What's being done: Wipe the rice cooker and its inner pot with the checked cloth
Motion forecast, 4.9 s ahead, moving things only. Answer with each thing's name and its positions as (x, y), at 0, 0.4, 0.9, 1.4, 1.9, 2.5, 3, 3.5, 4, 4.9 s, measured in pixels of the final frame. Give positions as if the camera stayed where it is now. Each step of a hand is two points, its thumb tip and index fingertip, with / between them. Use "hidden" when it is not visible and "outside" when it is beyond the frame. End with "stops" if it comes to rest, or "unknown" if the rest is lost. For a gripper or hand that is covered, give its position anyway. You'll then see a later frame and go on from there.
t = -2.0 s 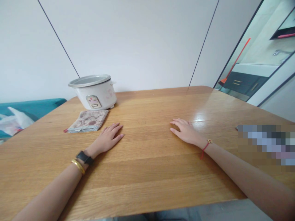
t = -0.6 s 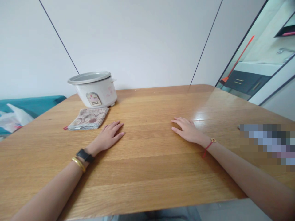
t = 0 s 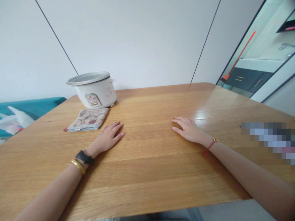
left hand: (124, 133)/(123, 125) (124, 133)/(122, 123) (124, 133)/(119, 119) (124, 133)/(120, 121) (124, 133)/(122, 124) (124, 133)/(122, 123) (125, 134)/(124, 124) (124, 133)/(121, 123) stops

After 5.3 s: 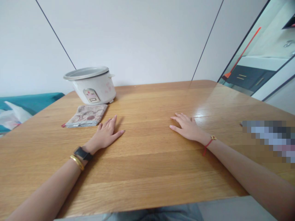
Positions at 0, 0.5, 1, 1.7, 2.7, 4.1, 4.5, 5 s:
right hand: (171, 126)/(171, 119) (170, 126)/(173, 112) (170, 126)/(172, 114) (170, 126)/(172, 117) (170, 126)/(172, 119) unknown

